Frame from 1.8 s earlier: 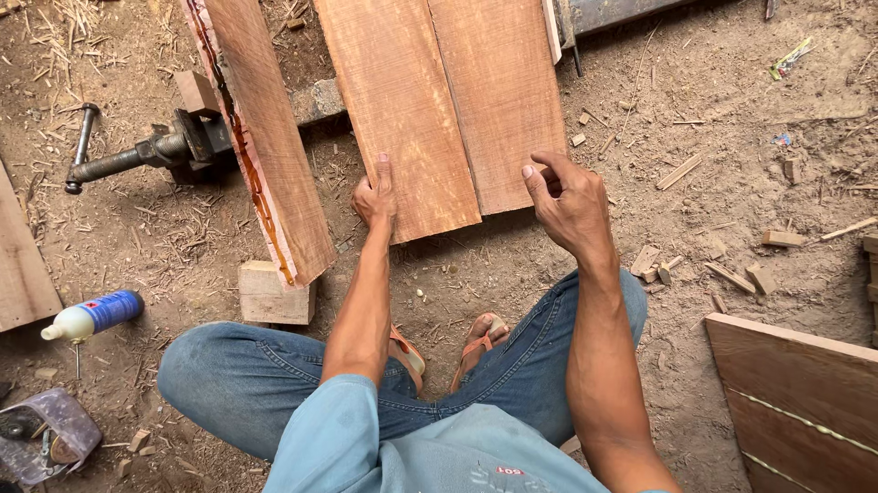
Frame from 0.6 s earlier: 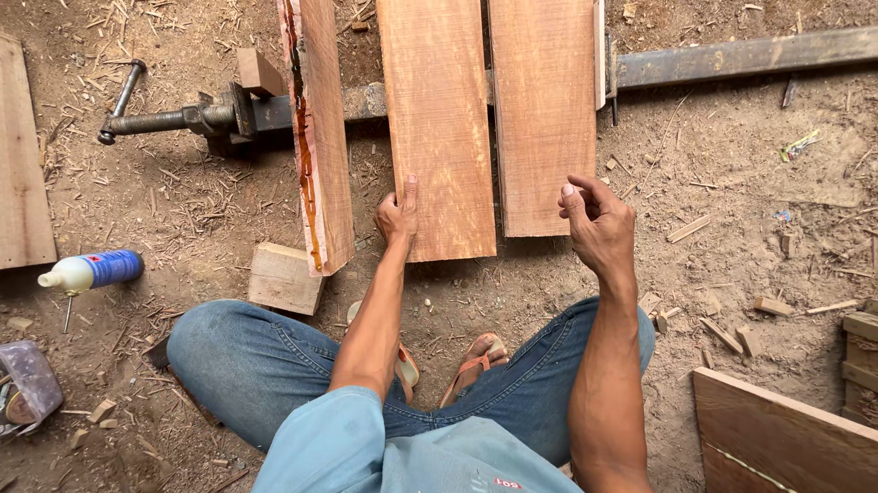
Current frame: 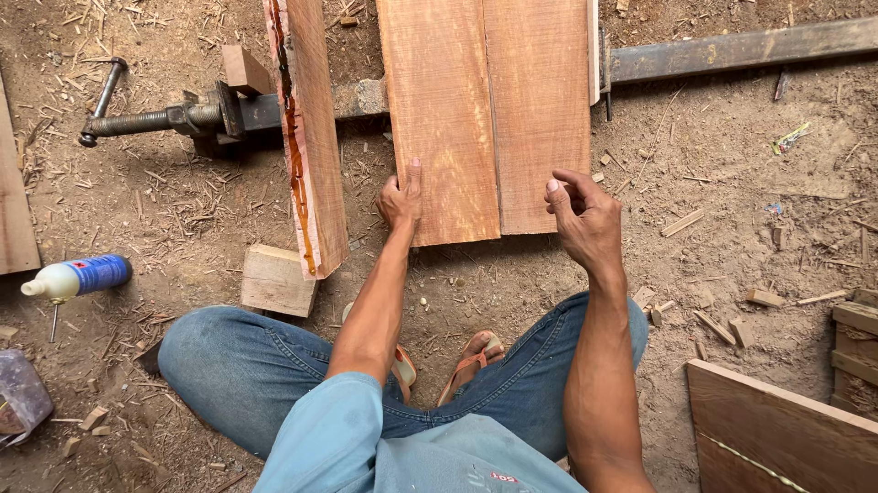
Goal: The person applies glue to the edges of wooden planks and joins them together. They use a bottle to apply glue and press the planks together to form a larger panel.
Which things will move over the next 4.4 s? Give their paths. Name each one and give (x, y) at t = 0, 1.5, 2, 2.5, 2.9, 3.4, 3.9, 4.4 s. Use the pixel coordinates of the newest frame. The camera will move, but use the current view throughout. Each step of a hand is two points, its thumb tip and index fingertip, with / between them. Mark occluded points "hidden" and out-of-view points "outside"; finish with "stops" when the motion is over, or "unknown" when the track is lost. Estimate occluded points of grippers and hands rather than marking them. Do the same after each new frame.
wooden plank with dark knotty grain and glued edge: (306, 123) (306, 123) (306, 123) (312, 103) (329, 104) (325, 107) (354, 112) (352, 108)
light orange wooden plank: (439, 89) (443, 121) stops
left hand: (416, 165)/(402, 192) (232, 218)/(239, 216) (299, 167)/(332, 183) (297, 126)/(354, 148) (312, 133)/(360, 140) (294, 139)/(331, 168) (321, 138)/(332, 179) (320, 137)/(321, 178)
right hand: (549, 186)/(554, 174) (464, 200)/(470, 187) (506, 245)/(519, 230) (506, 351)/(540, 318) (499, 331)/(528, 299) (518, 338)/(548, 304) (532, 351)/(562, 319) (543, 363)/(574, 330)

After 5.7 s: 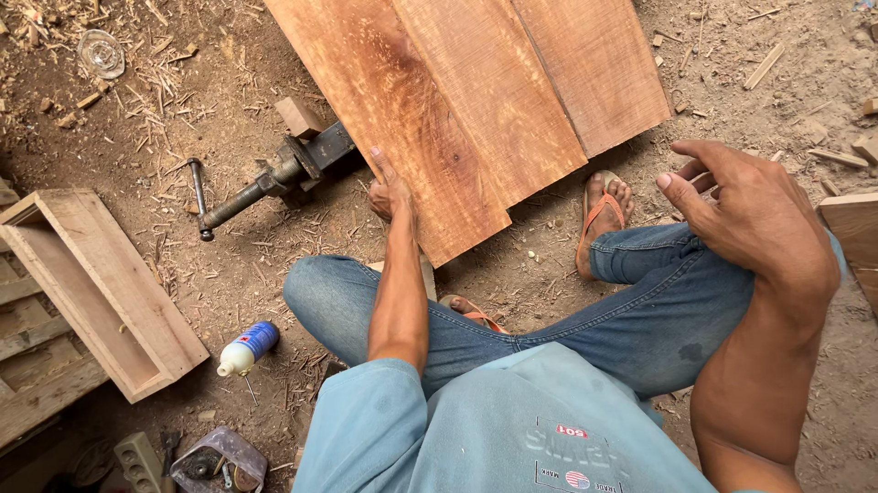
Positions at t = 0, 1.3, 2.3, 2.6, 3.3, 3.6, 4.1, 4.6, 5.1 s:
wooden plank with dark knotty grain and glued edge: (392, 107) (388, 106) (371, 102) stops
small thin wooden block: (298, 116) (298, 116) (288, 111) (301, 128) (289, 153) stops
thick pale wooden block: (423, 278) (423, 278) (423, 278) (423, 278) (423, 278) (383, 293) (300, 206) (302, 120) (270, 112)
left hand: (374, 151)/(390, 188) (362, 150)/(377, 178) (293, 118)/(277, 102) (304, 142)/(278, 124) (358, 265)/(320, 247) (386, 315)/(383, 260) (309, 230)/(319, 194) (321, 124)/(306, 129) (316, 129)/(243, 100)
right hand: (664, 182)/(681, 145) (626, 192)/(650, 155) (629, 205)/(648, 172) (610, 192)/(626, 156) (526, 178)/(527, 138) (493, 191)/(487, 151) (522, 167)/(522, 131) (550, 163)/(565, 128) (549, 167)/(561, 135)

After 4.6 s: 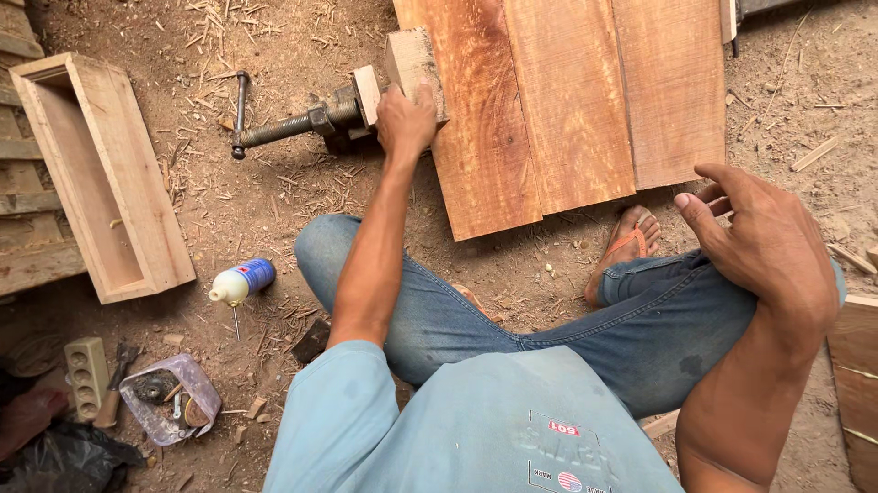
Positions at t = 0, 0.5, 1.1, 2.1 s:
thick pale wooden block: (414, 74) (384, 54) (403, 69) (419, 83)
left hand: (424, 84)/(402, 83) (412, 87)/(355, 34) (414, 51)/(352, 34) (360, 85)/(327, 75)
right hand: (682, 200)/(706, 169) (680, 204)/(699, 175) (713, 221)/(734, 192) (733, 104)/(729, 97)

